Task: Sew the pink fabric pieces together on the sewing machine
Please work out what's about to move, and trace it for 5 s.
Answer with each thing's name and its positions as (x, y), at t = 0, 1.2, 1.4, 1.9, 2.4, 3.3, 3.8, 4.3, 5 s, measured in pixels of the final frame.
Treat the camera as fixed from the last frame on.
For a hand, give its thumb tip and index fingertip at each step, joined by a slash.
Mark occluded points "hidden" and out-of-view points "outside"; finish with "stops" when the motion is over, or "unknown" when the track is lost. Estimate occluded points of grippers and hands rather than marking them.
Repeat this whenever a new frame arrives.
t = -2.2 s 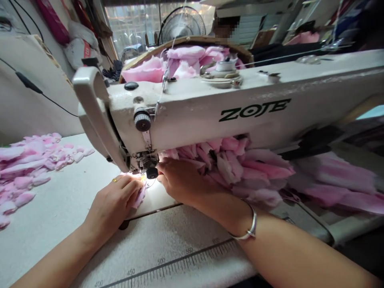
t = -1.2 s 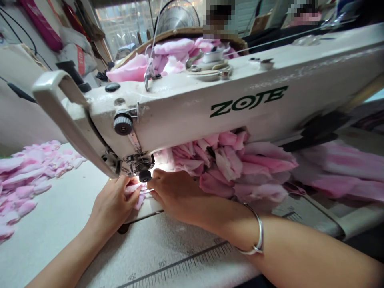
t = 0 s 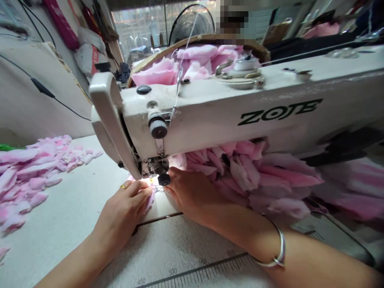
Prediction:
pink fabric flower: (146, 190) (148, 194) (149, 194) (148, 191) (145, 188) (149, 194) (148, 192) (149, 192) (136, 182)
left hand: (149, 196)/(155, 193) (147, 195)/(152, 189) (149, 196)/(154, 189) (150, 197)/(155, 188) (149, 198)/(156, 190) (145, 190)/(146, 190) (146, 187)/(144, 187) (148, 193)/(149, 192) (146, 202)/(159, 191)
right hand: (169, 186)/(167, 186) (173, 182)/(165, 184) (172, 180)/(166, 183) (171, 182)/(171, 185) (173, 182)/(167, 184) (173, 186)/(169, 187) (176, 193)/(168, 195) (172, 186)/(170, 189) (174, 184)/(168, 188)

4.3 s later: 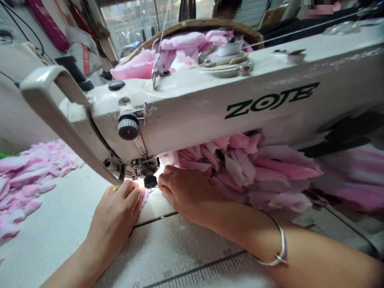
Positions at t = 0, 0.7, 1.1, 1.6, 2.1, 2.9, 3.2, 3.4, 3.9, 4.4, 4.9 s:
pink fabric flower: (143, 193) (129, 184) (128, 182) (143, 189) (143, 188) (141, 185) (129, 181) (129, 179) (128, 179) stops
left hand: (142, 195)/(144, 193) (140, 203)/(153, 191) (141, 199)/(151, 192) (140, 189)/(137, 195) (143, 190)/(141, 191) (144, 194)/(150, 190) (144, 197)/(151, 190) (143, 199)/(151, 192) (143, 196)/(151, 191) stops

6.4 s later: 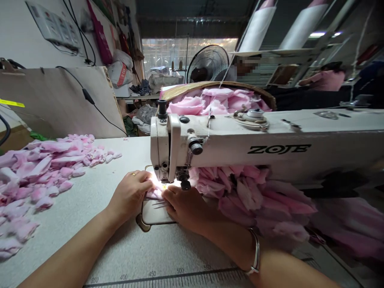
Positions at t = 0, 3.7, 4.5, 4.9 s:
pink fabric flower: (155, 191) (150, 181) stops
small pink fabric petal: hidden (75, 193) (160, 205) (157, 200)
metal tweezers: hidden hidden (176, 209) (173, 199)
left hand: (148, 184)/(155, 189) (90, 190)/(85, 191) (163, 207)/(161, 202) (157, 199)/(155, 196)
right hand: (169, 202)/(166, 200) (165, 232)/(150, 228) (165, 208)/(166, 212) (168, 203)/(162, 195)

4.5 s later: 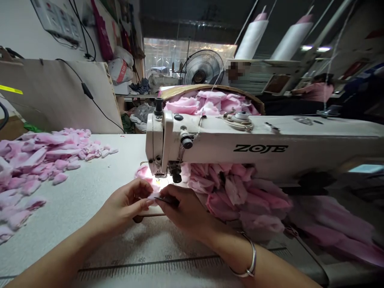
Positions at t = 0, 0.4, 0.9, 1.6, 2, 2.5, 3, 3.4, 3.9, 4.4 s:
pink fabric flower: (146, 174) (146, 174) (146, 174) (146, 174) (146, 174) (146, 174) (149, 177) (154, 185) (152, 184) (155, 186)
small pink fabric petal: (153, 196) (150, 192) (153, 202) (147, 192) (147, 195) (149, 195) (159, 190) (162, 194) (162, 191) (157, 193)
metal tweezers: (168, 201) (166, 191) (163, 193) (160, 195) (159, 195) (159, 195) (178, 189) (176, 194) (174, 194) (169, 191)
left hand: (155, 198)/(154, 194) (151, 190)/(148, 188) (150, 190)/(156, 190) (150, 188)/(149, 182) (151, 192)/(153, 181) (151, 191)/(154, 183) (156, 190)/(157, 188) (150, 188)/(150, 190) (148, 189)/(152, 188) (154, 189)/(152, 192)
right hand: (157, 200)/(159, 203) (161, 194)/(156, 187) (162, 205)/(154, 205) (163, 197)/(153, 190) (165, 196)/(155, 193) (165, 197)/(156, 196) (176, 193)/(176, 196) (175, 200)/(176, 205) (174, 198)/(178, 204) (168, 196)/(173, 203)

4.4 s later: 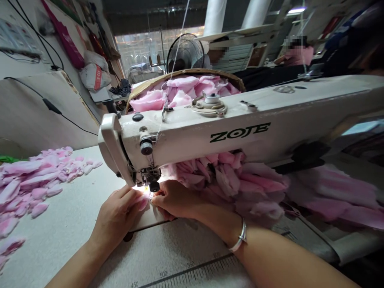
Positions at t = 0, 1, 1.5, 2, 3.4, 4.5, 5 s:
pink fabric flower: (140, 196) (140, 196) (138, 193) (132, 188) (133, 188) (138, 197) (135, 191)
left hand: (141, 199)/(139, 202) (140, 201)/(145, 198) (143, 206)/(148, 199) (142, 208)/(150, 198) (142, 209)/(151, 199) (142, 195)/(139, 196) (144, 204)/(149, 203)
right hand: (156, 203)/(162, 210) (155, 200)/(157, 202) (160, 200)/(161, 202) (158, 197)/(164, 206) (159, 193)/(165, 192) (155, 202)/(155, 205) (158, 206)/(162, 211)

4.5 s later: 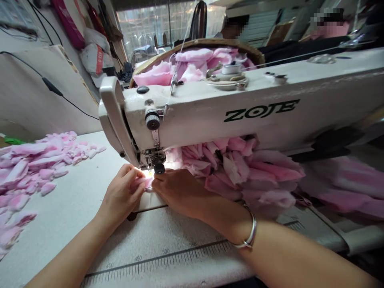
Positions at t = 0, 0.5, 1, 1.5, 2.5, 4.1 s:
left hand: (145, 179)/(143, 180) (148, 188)/(152, 187) (145, 185)/(147, 185) (148, 184)/(151, 185) (143, 185)/(147, 184) (146, 186)/(152, 181)
right hand: (159, 186)/(159, 189) (162, 190)/(165, 195) (164, 183)/(164, 187) (164, 190)/(165, 195) (162, 187)/(163, 191) unknown

